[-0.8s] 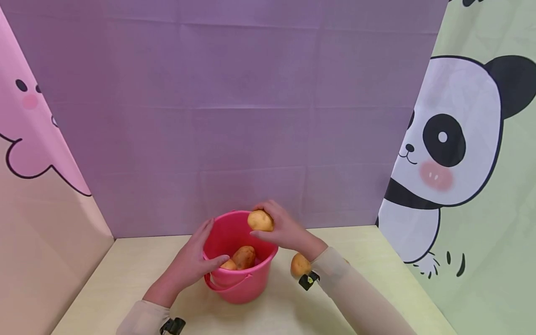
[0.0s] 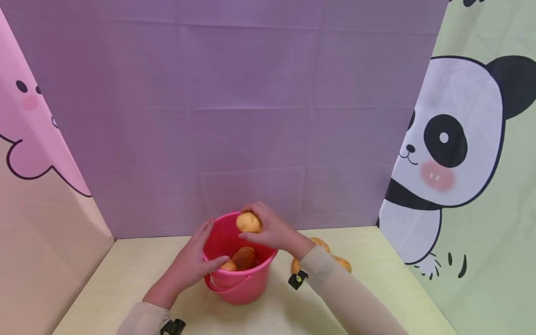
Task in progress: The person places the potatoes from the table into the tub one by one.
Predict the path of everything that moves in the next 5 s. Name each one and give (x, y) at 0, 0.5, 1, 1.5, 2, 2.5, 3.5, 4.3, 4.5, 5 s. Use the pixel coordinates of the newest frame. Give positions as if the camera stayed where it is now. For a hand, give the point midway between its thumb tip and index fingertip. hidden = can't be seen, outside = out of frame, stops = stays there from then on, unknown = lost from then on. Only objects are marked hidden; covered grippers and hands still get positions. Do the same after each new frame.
round yellow potato: (249, 222) (249, 224) (259, 257) stops
smooth oval yellow potato: (343, 264) (343, 264) (343, 264) (343, 264) (343, 264) (343, 264) (343, 264) (329, 270) stops
right hand: (234, 225) (234, 227) (237, 225) (245, 224) (268, 226) (290, 234) (315, 251) (321, 261) stops

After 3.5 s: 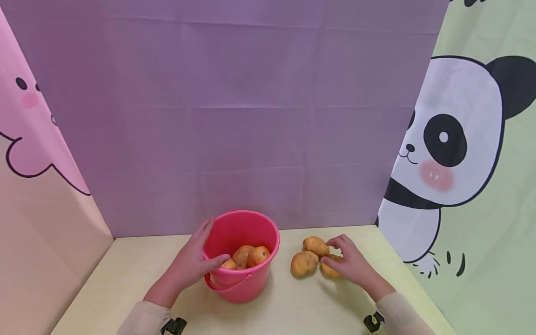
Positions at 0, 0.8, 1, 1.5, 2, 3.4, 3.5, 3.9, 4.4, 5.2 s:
smooth oval yellow potato: (332, 267) (332, 266) (332, 266) (333, 266) (332, 266) (318, 242) (317, 239) (309, 228) (291, 220) (262, 214)
right hand: (315, 250) (320, 260) (320, 261) (319, 263) (319, 264) (305, 239) (303, 237) (295, 227) (277, 219) (250, 215)

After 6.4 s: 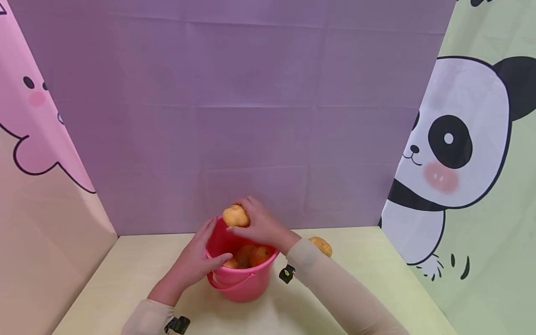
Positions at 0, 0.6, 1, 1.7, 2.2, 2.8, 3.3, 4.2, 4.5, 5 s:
smooth oval yellow potato: (236, 217) (233, 221) (234, 244) stops
right hand: (224, 219) (222, 224) (221, 225) (223, 224) (241, 215) (277, 221) (288, 234) (288, 256) (288, 261) (289, 267)

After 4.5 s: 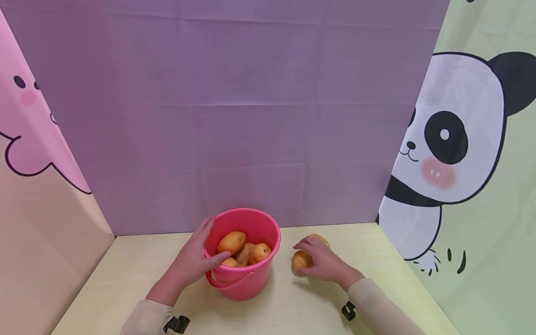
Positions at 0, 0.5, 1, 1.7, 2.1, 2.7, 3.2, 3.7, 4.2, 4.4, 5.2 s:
large yellow-brown potato: (301, 262) (300, 266) (301, 265) (301, 238) (295, 221) (258, 218) (243, 222) (238, 225) (240, 255) stops
right hand: (286, 259) (287, 265) (287, 262) (285, 236) (278, 219) (244, 220) (228, 224) (223, 227) (226, 225) (235, 219) (287, 217)

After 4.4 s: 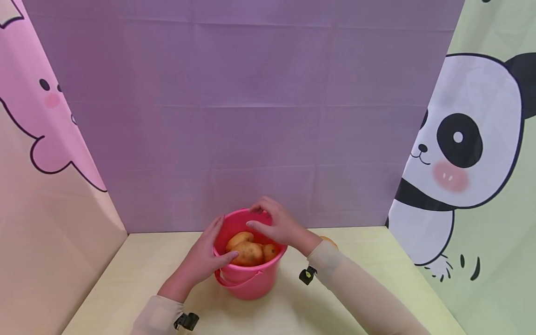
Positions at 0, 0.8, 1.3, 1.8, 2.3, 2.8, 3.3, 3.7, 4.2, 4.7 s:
speckled yellow potato: (329, 242) (329, 242) (329, 242) (321, 243) (321, 244) (319, 232) (307, 216) (292, 212) (267, 217) (268, 235)
right hand: (244, 218) (295, 218) (304, 227) (304, 238) (305, 242) (301, 231) (289, 213) (273, 209) (250, 216) (248, 220)

